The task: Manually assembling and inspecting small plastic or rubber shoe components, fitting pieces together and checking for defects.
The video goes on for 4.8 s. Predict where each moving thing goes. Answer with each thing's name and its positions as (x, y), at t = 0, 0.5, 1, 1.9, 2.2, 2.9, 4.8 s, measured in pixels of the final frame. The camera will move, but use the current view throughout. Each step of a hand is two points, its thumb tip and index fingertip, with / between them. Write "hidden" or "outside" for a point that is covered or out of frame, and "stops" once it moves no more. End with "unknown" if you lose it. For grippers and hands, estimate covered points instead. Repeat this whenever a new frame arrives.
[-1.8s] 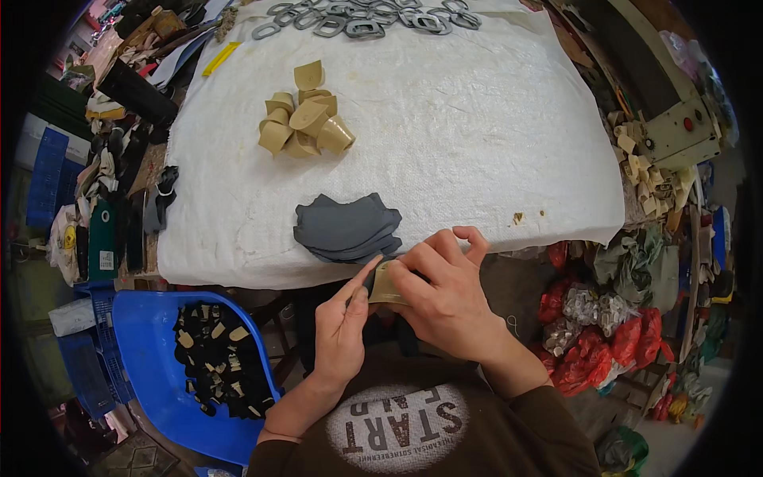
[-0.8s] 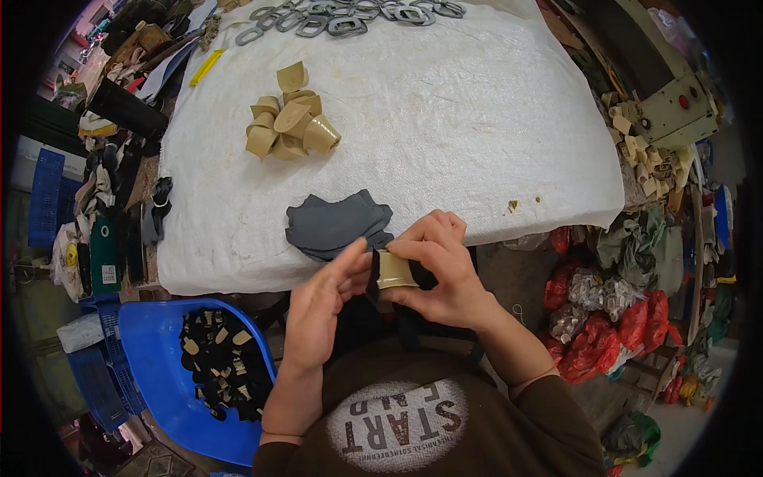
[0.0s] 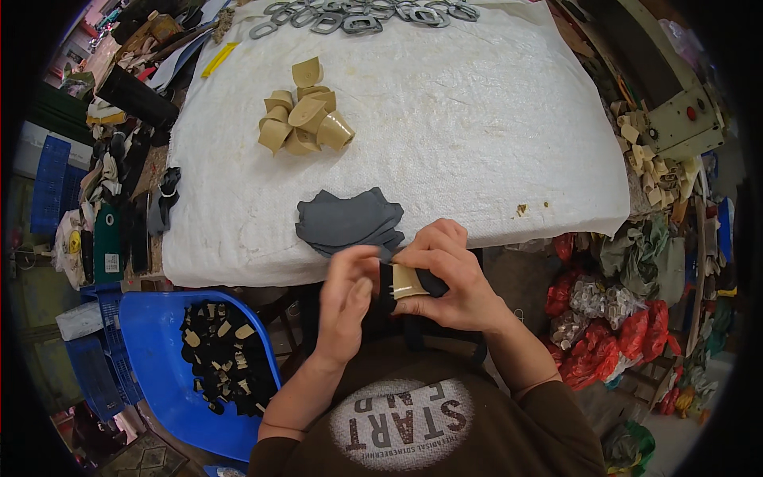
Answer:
tan plastic shoe heel: (407, 283) (403, 296) (395, 302) (386, 294) (386, 287) (399, 298) (409, 293)
dark grey heel cover piece: (429, 283) (424, 294) (375, 283) (404, 279) (405, 276) (413, 294) (396, 295)
left hand: (373, 285)/(381, 258) (407, 317)/(395, 300) (384, 314)/(388, 281) (388, 306)/(384, 264) (394, 296)/(385, 273) (391, 307)/(395, 248) (394, 306)/(417, 277)
right hand: (396, 315)/(400, 267) (392, 325)/(395, 281) (398, 319)/(389, 287) (411, 286)/(410, 281) (414, 289)/(412, 284) (425, 304)/(410, 251) (411, 319)/(392, 273)

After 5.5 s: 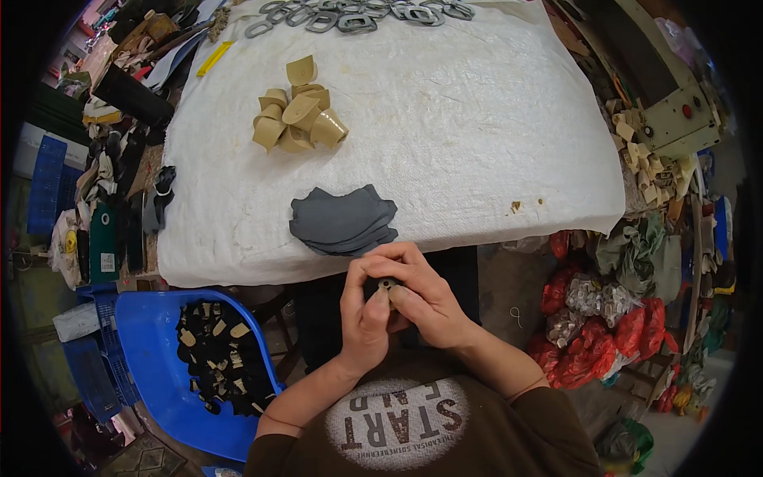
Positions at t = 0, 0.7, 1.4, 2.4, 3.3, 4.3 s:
tan plastic shoe heel: (387, 291) (388, 292) (392, 274) (399, 290) (297, 306) hidden
dark grey heel cover piece: (374, 287) (380, 285) (378, 265) (395, 272) (287, 293) hidden
left hand: (379, 288)/(385, 261) (387, 307)/(389, 246) (382, 291)/(374, 241) (384, 282)/(402, 259) (278, 308)/(288, 275) (251, 313)/(229, 296)
right hand: (394, 299)/(367, 270) (386, 289)/(370, 277) (408, 274)/(386, 239) (401, 277)/(377, 268) unknown

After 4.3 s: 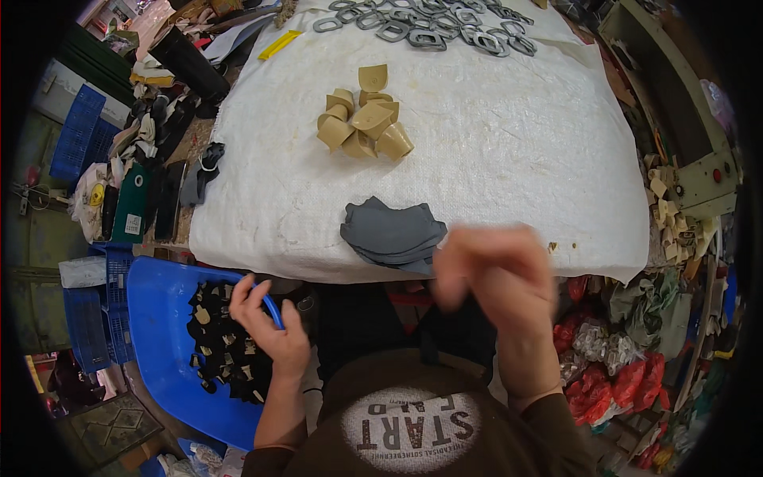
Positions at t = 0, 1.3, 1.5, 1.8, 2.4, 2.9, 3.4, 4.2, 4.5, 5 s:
tan plastic shoe heel: (396, 142) (396, 142) (396, 142) (441, 145) (442, 167) (481, 185) (476, 211) (438, 299) (434, 301) (437, 291)
dark grey heel cover piece: (392, 228) (366, 217) (355, 215) (348, 223) (390, 212) (411, 133) (372, 121) (389, 261) (394, 272) (390, 278)
tan plastic shoe heel: (372, 118) (372, 118) (372, 118) (411, 132) (414, 171) (410, 158) (407, 146) stops
left hand: (286, 303)/(268, 282) (359, 224)/(386, 221) (337, 222)/(372, 219) (332, 229)/(365, 225) (367, 211)/(399, 198) (402, 134)/(421, 125) (359, 122)/(380, 112) (381, 266)/(405, 235) (393, 281)/(422, 245) (392, 288)/(411, 249)
right hand: (497, 287)/(476, 279) (413, 210)/(418, 183) (406, 166)/(424, 131) (445, 161)/(460, 138) (456, 174)/(459, 148) (488, 181)/(494, 169) (473, 217)/(479, 191) (428, 330)/(455, 270) (423, 332)/(453, 278) (423, 319)/(450, 268)

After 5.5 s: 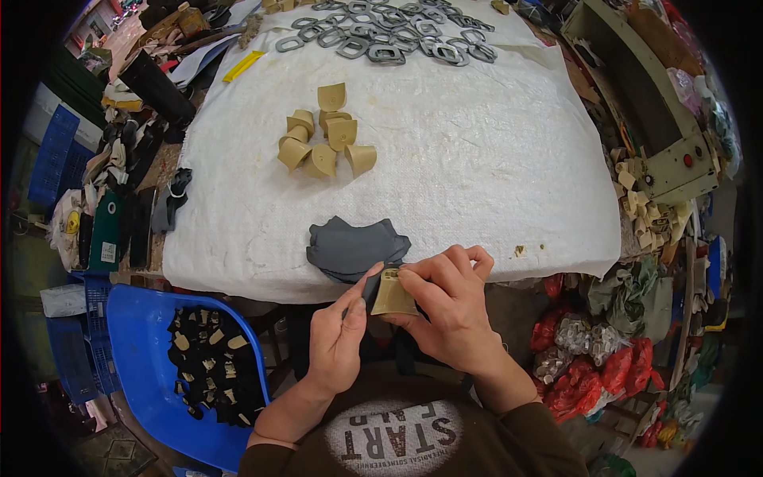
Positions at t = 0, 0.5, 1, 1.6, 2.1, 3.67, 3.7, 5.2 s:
tan plastic shoe heel: (392, 295) (398, 291) (393, 309) (405, 312) (376, 299) (396, 306) (401, 308) (403, 312)
dark grey heel cover piece: (371, 290) (380, 293) (419, 315) (426, 314) (393, 282) (418, 300) (420, 299) (388, 306)
left hand: (359, 299)/(376, 267) (379, 305)/(383, 265) (391, 309)/(409, 304) (406, 331)/(389, 317) (387, 310)/(389, 288) (395, 309)/(409, 272) (395, 308)/(409, 271) (384, 305)/(408, 278)
right hand: (393, 316)/(402, 284) (395, 311)/(404, 283) (388, 342)/(394, 299) (392, 347)/(403, 298) (390, 370)/(387, 295) (406, 318)/(396, 271) (407, 312)/(396, 268) (401, 338)/(390, 287)

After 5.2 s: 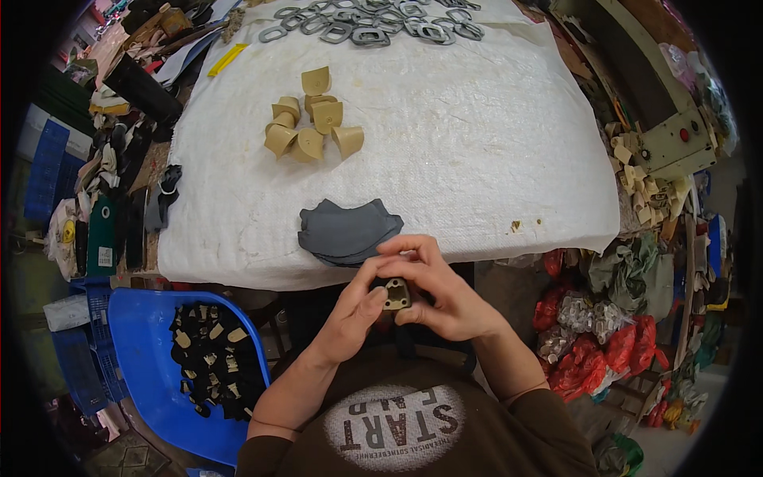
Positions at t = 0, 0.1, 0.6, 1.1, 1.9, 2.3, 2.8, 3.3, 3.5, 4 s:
tan plastic shoe heel: (396, 293) (390, 292) (394, 292) (391, 291) (384, 274) (403, 303) (387, 285) (293, 281) hidden hidden
dark grey heel cover piece: (380, 289) (375, 282) (378, 288) (382, 282) (373, 263) (389, 291) (394, 268) (281, 270) hidden hidden
left hand: (376, 287)/(401, 259) (381, 287)/(402, 263) (374, 286)/(391, 257) (393, 303)/(392, 247) (379, 280)/(383, 242) (394, 300)/(403, 262) (371, 274)/(392, 252) (279, 283)/(280, 258) (214, 324)/(197, 313) (294, 292)/(295, 285)
right hand: (396, 320)/(381, 268) (390, 321)/(375, 270) (401, 275)/(375, 265) (399, 272)/(372, 269) (395, 282)/(384, 243) (402, 271)/(389, 278) (417, 270)/(374, 255) (368, 260)/(367, 231) (364, 254)/(364, 234) (355, 234)/(357, 230)

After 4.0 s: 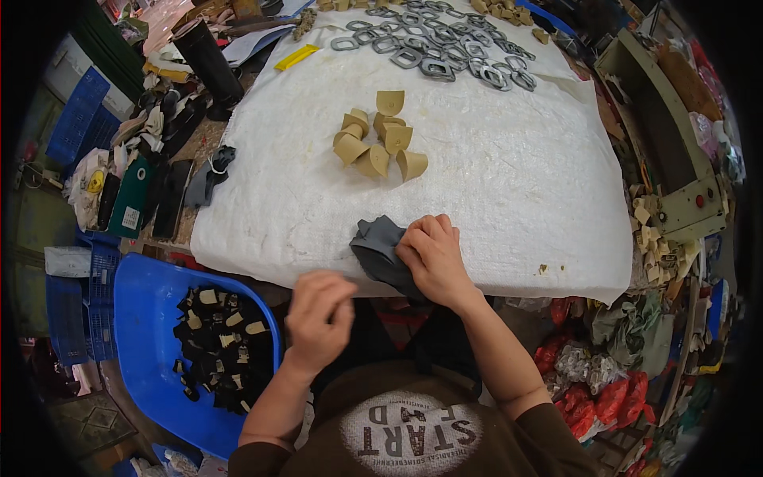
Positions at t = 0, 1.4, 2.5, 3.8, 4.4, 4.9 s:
tan plastic shoe heel: (411, 165) (456, 203) (439, 305) (436, 297) (448, 296) (437, 314)
dark grey heel cover piece: (389, 244) (378, 252) (393, 284) (412, 302) (465, 303) (455, 319)
left hand: (338, 296)/(343, 289) (357, 256)/(389, 256) (395, 290)/(426, 261) (409, 293)/(428, 280) (419, 310)/(419, 285) (438, 338)/(424, 323)
right hand: (402, 252)/(405, 249) (455, 217)/(456, 182) (427, 325)/(452, 291) (432, 320)/(436, 289) (435, 319)/(445, 284) (426, 340)/(432, 302)

